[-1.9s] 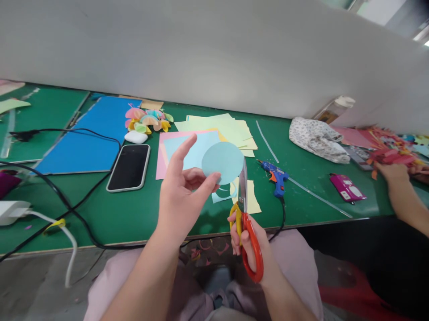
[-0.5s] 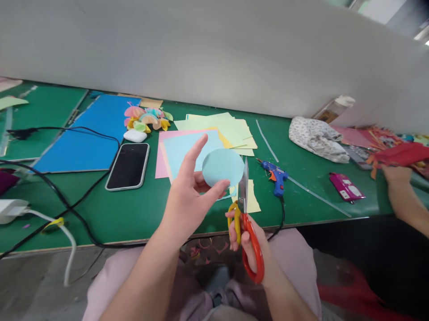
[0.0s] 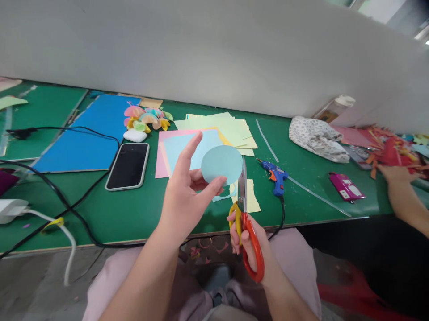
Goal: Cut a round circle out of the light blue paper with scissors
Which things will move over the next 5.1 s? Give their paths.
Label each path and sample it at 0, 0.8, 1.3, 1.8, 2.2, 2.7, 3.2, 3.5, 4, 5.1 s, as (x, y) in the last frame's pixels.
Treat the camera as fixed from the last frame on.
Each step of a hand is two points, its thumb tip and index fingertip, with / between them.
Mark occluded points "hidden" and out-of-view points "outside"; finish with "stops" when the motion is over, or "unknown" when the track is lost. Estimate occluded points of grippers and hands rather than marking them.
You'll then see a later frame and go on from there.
light blue paper circle: (222, 165) (221, 170) (220, 167) (222, 170) (218, 165) (221, 167) (219, 166) (218, 166) (215, 165) (223, 177)
left hand: (225, 178)/(198, 134) (229, 182)/(203, 136) (225, 178)/(197, 135) (227, 181)/(202, 137) (220, 174)/(190, 134) (217, 176)/(193, 135) (214, 175)/(191, 134) (213, 173)/(187, 132) (208, 169)/(181, 131) (228, 186)/(208, 140)

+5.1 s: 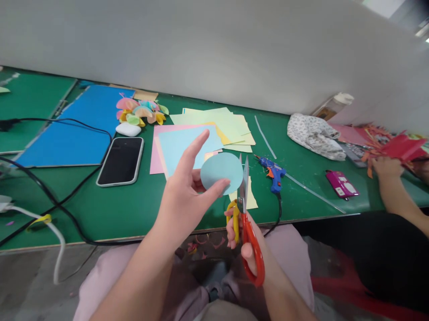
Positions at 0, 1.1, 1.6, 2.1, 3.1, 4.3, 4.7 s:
light blue paper circle: (221, 173) (221, 171) (219, 170) (217, 168) (212, 165) (214, 170) (213, 167)
left hand: (227, 183)/(206, 134) (225, 178)/(202, 132) (222, 177)/(198, 131) (220, 175)/(194, 130) (213, 169)/(184, 127) (228, 182)/(201, 129) (225, 177)/(197, 129)
right hand: (239, 246)/(226, 217) (236, 217)/(226, 223) (239, 220)/(227, 224) (242, 223)/(229, 227) (242, 226)/(230, 230) (237, 221)/(228, 225) (240, 225)/(229, 228)

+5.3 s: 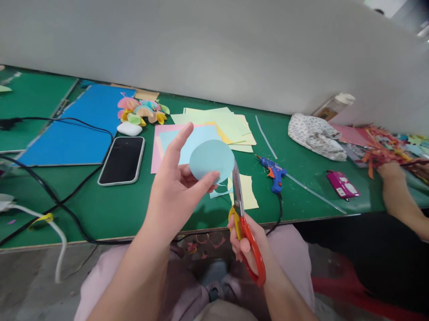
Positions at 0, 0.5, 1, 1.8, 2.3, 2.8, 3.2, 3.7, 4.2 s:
light blue paper circle: (212, 161) (216, 164) (217, 164) (211, 160) (217, 169) (216, 166) (215, 163) (219, 163) (220, 164)
left hand: (219, 171)/(190, 127) (221, 176)/(195, 129) (221, 175)/(196, 129) (224, 168)/(188, 128) (233, 179)/(206, 133) (228, 179)/(201, 132) (223, 174)/(197, 131) (225, 176)/(199, 132) (224, 175)/(201, 132)
right hand: (242, 230)/(229, 229) (237, 228)/(226, 225) (245, 221)/(229, 226) (231, 235)/(227, 228) (233, 224)/(224, 223) (242, 219)/(228, 225) (227, 236)/(228, 227) (234, 226)/(226, 224) (232, 231)/(228, 224)

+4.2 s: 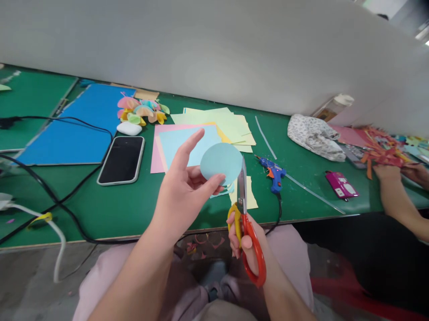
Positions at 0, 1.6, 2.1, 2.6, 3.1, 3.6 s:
left hand: (225, 176)/(202, 133) (229, 174)/(193, 130) (226, 176)/(194, 128) (225, 177)/(198, 129) (222, 175)/(198, 129) (217, 168)/(190, 129)
right hand: (233, 231)/(228, 224) (232, 232)/(224, 226) (234, 233)/(228, 228) (236, 232)/(229, 226) (245, 226)/(228, 223) (249, 238)/(227, 219)

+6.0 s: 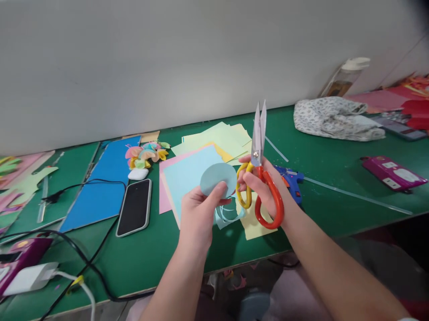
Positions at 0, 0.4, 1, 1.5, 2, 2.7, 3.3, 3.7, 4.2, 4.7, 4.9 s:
light blue paper circle: (219, 180) (193, 179) (192, 180) (191, 180) (191, 180) (189, 179) (186, 176) (183, 175) (178, 175) (174, 174) (172, 174)
scissors with red and yellow handles: (258, 166) (226, 203) (225, 204) (224, 203) (226, 203) (224, 203) (223, 204) stops
left hand: (231, 181)/(226, 182) (201, 177)/(202, 179) (200, 179)/(201, 181) (199, 180)/(201, 183) (199, 181)/(199, 182) (197, 178)/(195, 179) (193, 177)/(188, 176) (190, 176)/(185, 175) (184, 177)/(181, 174) (179, 175)/(174, 173) (175, 175)/(173, 174)
right hand: (239, 175)/(235, 166) (222, 234)/(210, 192) (216, 239)/(205, 193) (214, 234)/(209, 200) (215, 225)/(209, 199) (215, 235)/(211, 205) (213, 232)/(213, 206) (211, 232)/(214, 206) (210, 234)/(215, 210) (207, 234)/(215, 212) (206, 236)/(214, 214)

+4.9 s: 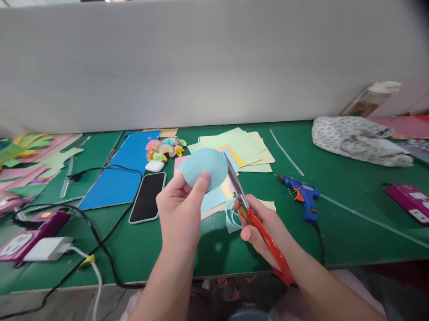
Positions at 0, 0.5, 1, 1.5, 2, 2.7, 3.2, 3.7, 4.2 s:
left hand: (208, 171)/(205, 170) (215, 170)/(206, 168) (224, 173)/(213, 173) (224, 173)/(215, 174) (221, 172)/(212, 170) (218, 171)/(207, 167) (216, 171)/(206, 166) (214, 170)/(204, 164) (211, 170)/(201, 164)
right hand: (239, 234)/(234, 215) (241, 241)/(230, 215) (251, 251)/(230, 212) (249, 249)/(231, 214) (245, 242)/(231, 214) (244, 241)/(232, 215) (240, 239)/(231, 216) stops

